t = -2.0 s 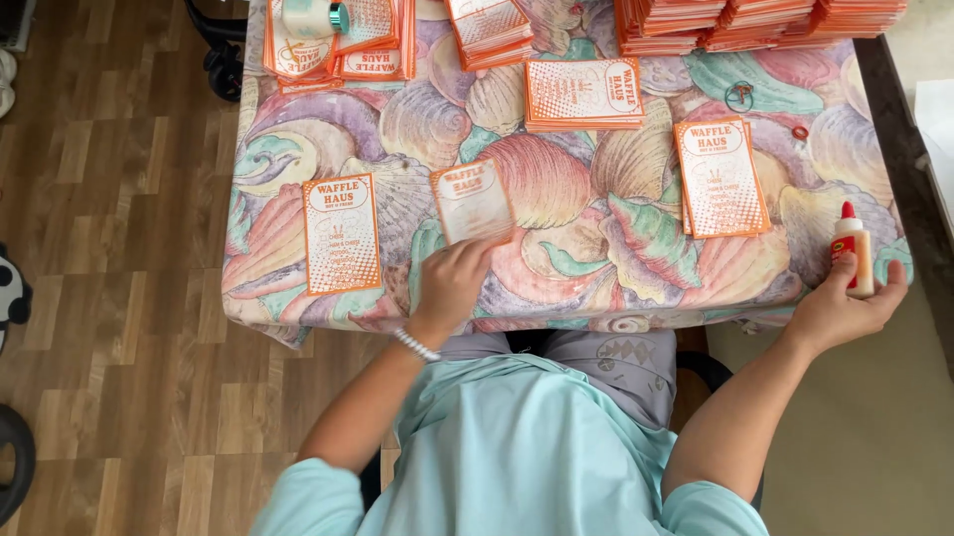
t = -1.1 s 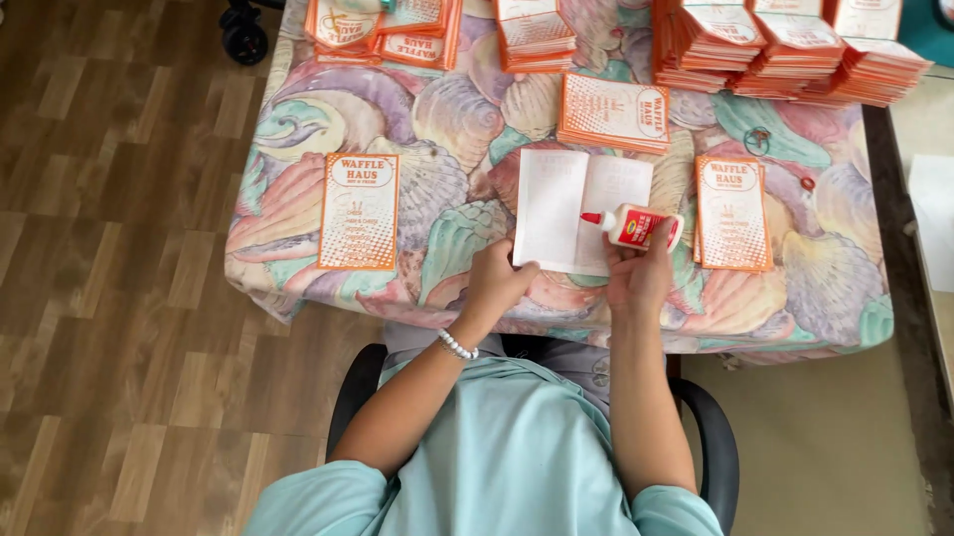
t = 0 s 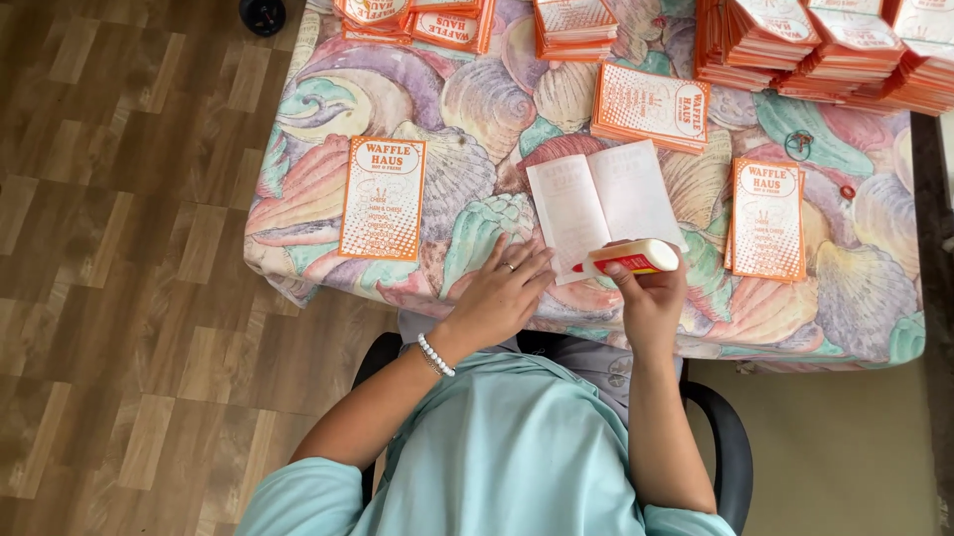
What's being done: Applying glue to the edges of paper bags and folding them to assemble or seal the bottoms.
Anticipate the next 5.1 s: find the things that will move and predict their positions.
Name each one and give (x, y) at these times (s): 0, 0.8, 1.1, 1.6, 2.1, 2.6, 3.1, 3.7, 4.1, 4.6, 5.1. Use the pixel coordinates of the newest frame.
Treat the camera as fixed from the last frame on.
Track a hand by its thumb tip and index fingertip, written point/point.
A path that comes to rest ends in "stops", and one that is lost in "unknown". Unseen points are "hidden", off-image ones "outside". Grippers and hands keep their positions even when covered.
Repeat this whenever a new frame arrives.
white glue bottle with red tip: (632, 259) (612, 265) (626, 263) (616, 261) (657, 254) (685, 246) (718, 240) (749, 230) (758, 237) (608, 252) (596, 233)
right hand: (609, 265)/(639, 249) (591, 273)/(620, 256) (602, 271)/(635, 254) (596, 269)/(629, 253) (636, 259)/(674, 247) (660, 246)/(701, 239) (699, 234)/(737, 234) (731, 221)/(768, 235) (747, 228)/(792, 226) (587, 258)/(618, 239) (583, 245)/(613, 223)

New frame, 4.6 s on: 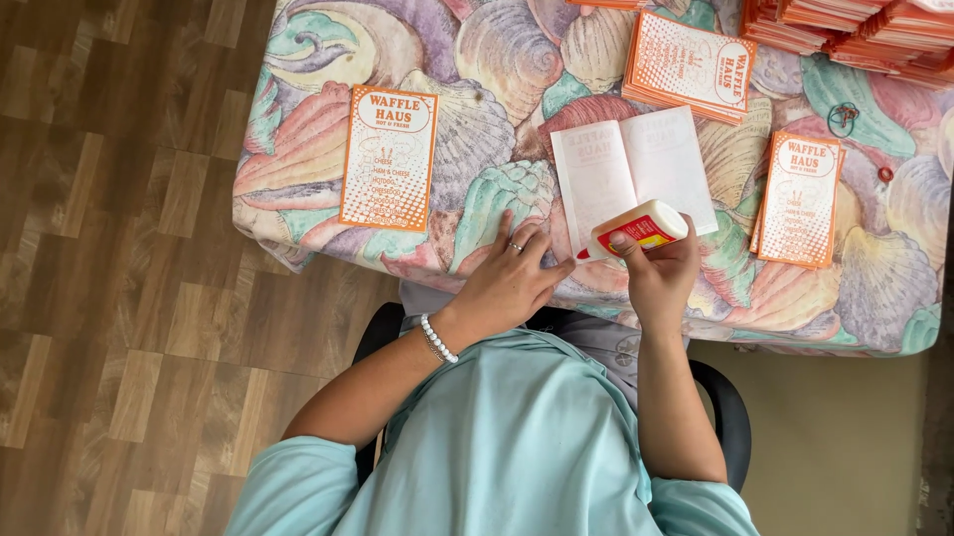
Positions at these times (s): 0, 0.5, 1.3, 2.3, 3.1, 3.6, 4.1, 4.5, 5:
orange and white Waffle Haus paper bag: (632, 180) (626, 181) (621, 180) (610, 179) (634, 192) (673, 213) (619, 212) (669, 252) (650, 271)
white glue bottle with red tip: (637, 231) (621, 208) (601, 146) (759, 122) (876, 322) (918, 329) stops
left hand: (553, 280)/(571, 265) (552, 279)/(568, 266) (553, 276)/(567, 263) (565, 234)/(549, 244) (621, 154)/(662, 103) (624, 132)/(643, 107) (528, 166)/(585, 130) (713, 226)/(715, 206) (654, 205)/(655, 192)
right hand: (611, 235)/(646, 216) (607, 220)/(641, 197) (587, 155)/(622, 130) (793, 121)/(804, 91) (906, 316)/(896, 341) (919, 314)/outside (682, 225)/(764, 155) (687, 238)/(828, 154) (706, 249)/(818, 193)

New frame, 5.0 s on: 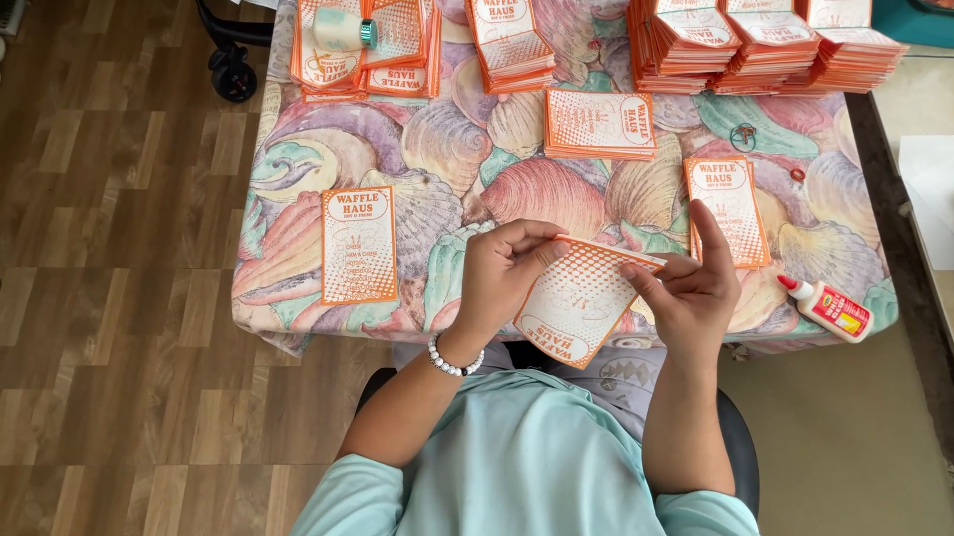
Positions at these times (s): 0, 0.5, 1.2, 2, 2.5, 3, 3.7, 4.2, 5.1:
orange and white Waffle Haus paper bag: (584, 299) (590, 289) (591, 301) (600, 281) (597, 303) (564, 268) (524, 267) (571, 275) (610, 305)
left hand: (565, 243)/(564, 233) (563, 247)/(564, 244) (568, 263)/(573, 260) (577, 276)/(563, 214) (561, 280)/(548, 226) (517, 251)/(498, 214) (464, 242)/(450, 208) (498, 273)/(501, 255) (541, 275)/(540, 272)
right hand: (634, 272)/(708, 207) (633, 272)/(710, 202) (636, 273)/(717, 204) (618, 275)/(712, 202) (640, 279)/(738, 207) (694, 273)/(777, 220) (619, 327)/(617, 288) (610, 288)/(650, 240) (669, 282)/(741, 224)

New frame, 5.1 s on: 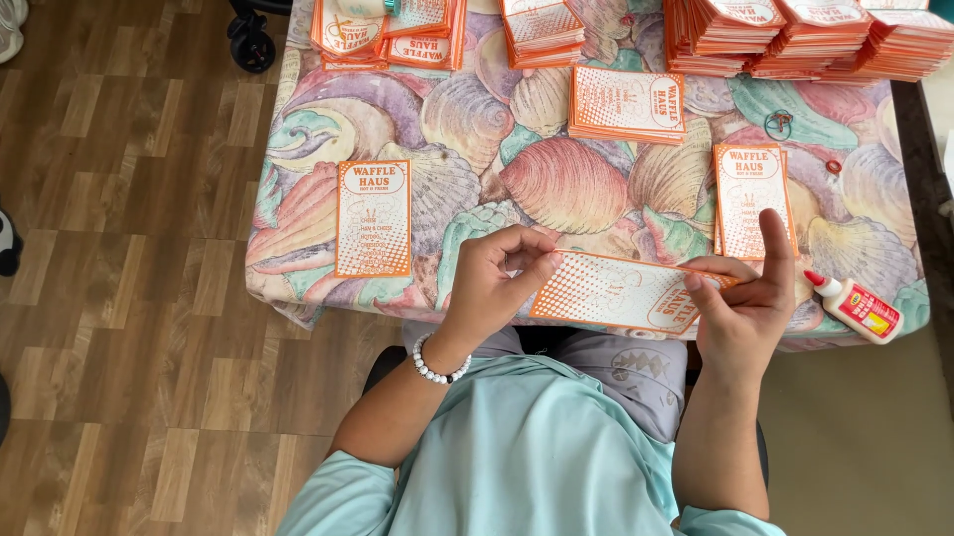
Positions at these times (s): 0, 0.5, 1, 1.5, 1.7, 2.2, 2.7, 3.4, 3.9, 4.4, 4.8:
orange and white Waffle Haus paper bag: (626, 293) (635, 298) (636, 297) (610, 277) (605, 284) (628, 296) (632, 304) (627, 312) (616, 302) (609, 282) (603, 273)
left hand: (558, 258)/(556, 255) (567, 262)/(565, 259) (565, 263)/(561, 261) (578, 268)/(580, 272) (571, 271)/(571, 273) (569, 278)/(568, 283) (536, 271)/(531, 275) (552, 297)/(536, 237) (551, 274)/(530, 206) (540, 260)/(522, 203) (548, 265)/(536, 203)
right hand: (689, 273)/(770, 215) (701, 273)/(804, 216) (700, 272)/(808, 211) (582, 285)/(646, 210) (586, 279)/(629, 213) (658, 286)/(727, 218) (714, 283)/(830, 225) (709, 292)/(848, 237) (713, 275)/(841, 214) (698, 263)/(872, 215) (571, 266)/(634, 194)

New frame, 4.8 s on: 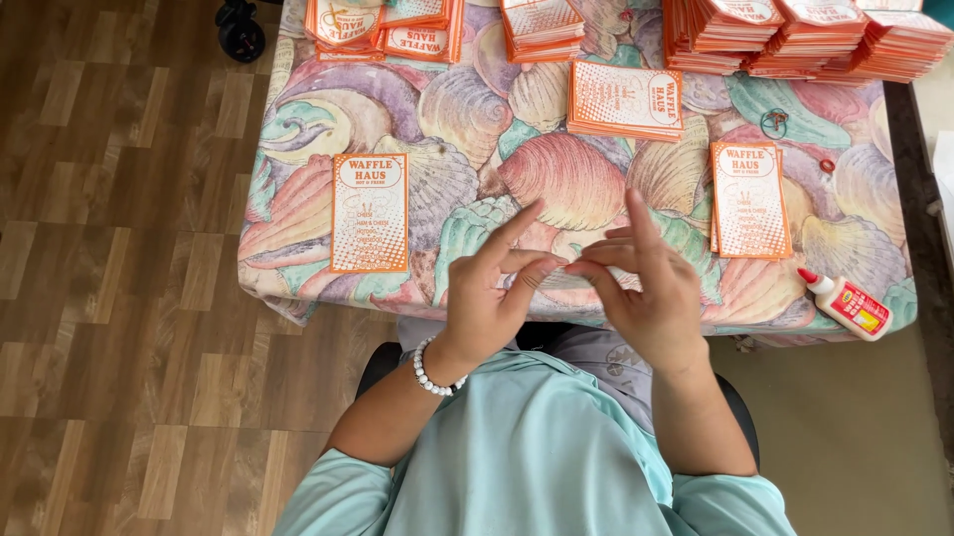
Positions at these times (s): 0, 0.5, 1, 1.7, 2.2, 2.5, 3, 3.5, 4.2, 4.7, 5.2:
orange and white Waffle Haus paper bag: (604, 268) (587, 286) (582, 284) (767, 197) (752, 190) stops
orange and white Waffle Haus paper bag: (370, 211) (370, 211) (370, 211) (370, 211) (368, 207) (375, 209) (599, 212) (609, 225) (595, 222) (591, 214) (588, 212)
white glue bottle with red tip: (850, 305) (850, 305) (850, 305) (850, 305) (850, 305) (850, 305) (850, 305) (850, 305) (854, 281) (689, 262) (587, 263)
left hand: (547, 259)/(536, 197) (513, 241)/(482, 176) (503, 242)/(472, 179) (507, 216)/(489, 185) (417, 214)/(397, 208) (412, 222)/(408, 232) (596, 210)/(571, 190) (553, 225)/(533, 180) (524, 293)/(537, 279) (533, 314)/(547, 277) (533, 315)/(542, 280)
right hand: (570, 261)/(637, 188) (679, 287)/(799, 207) (672, 265)/(796, 199) (758, 232)/(777, 234) (726, 219)/(756, 210) (728, 254)/(757, 241) (573, 273)/(661, 210) (677, 257)/(730, 221) (855, 303)/(877, 291) (715, 261)/(719, 264) (599, 271)/(613, 263)

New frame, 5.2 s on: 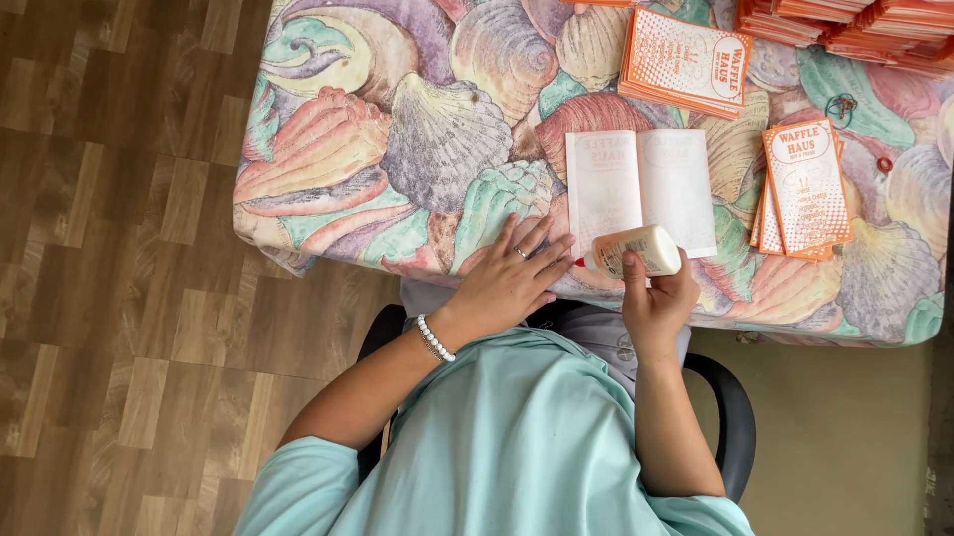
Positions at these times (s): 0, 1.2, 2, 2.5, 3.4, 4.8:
orange and white Waffle Haus paper bag: (641, 197) (641, 197) (643, 196) (644, 195) (638, 195) (614, 186)
white glue bottle with red tip: (632, 253) (664, 255) (742, 258) (778, 255) (684, 251) (622, 149)
right hand: (633, 258)/(647, 251) (672, 250)/(680, 257) (752, 256)/(761, 254) (792, 252)/(798, 259) (695, 249)/(692, 256) (635, 142)/(644, 156)

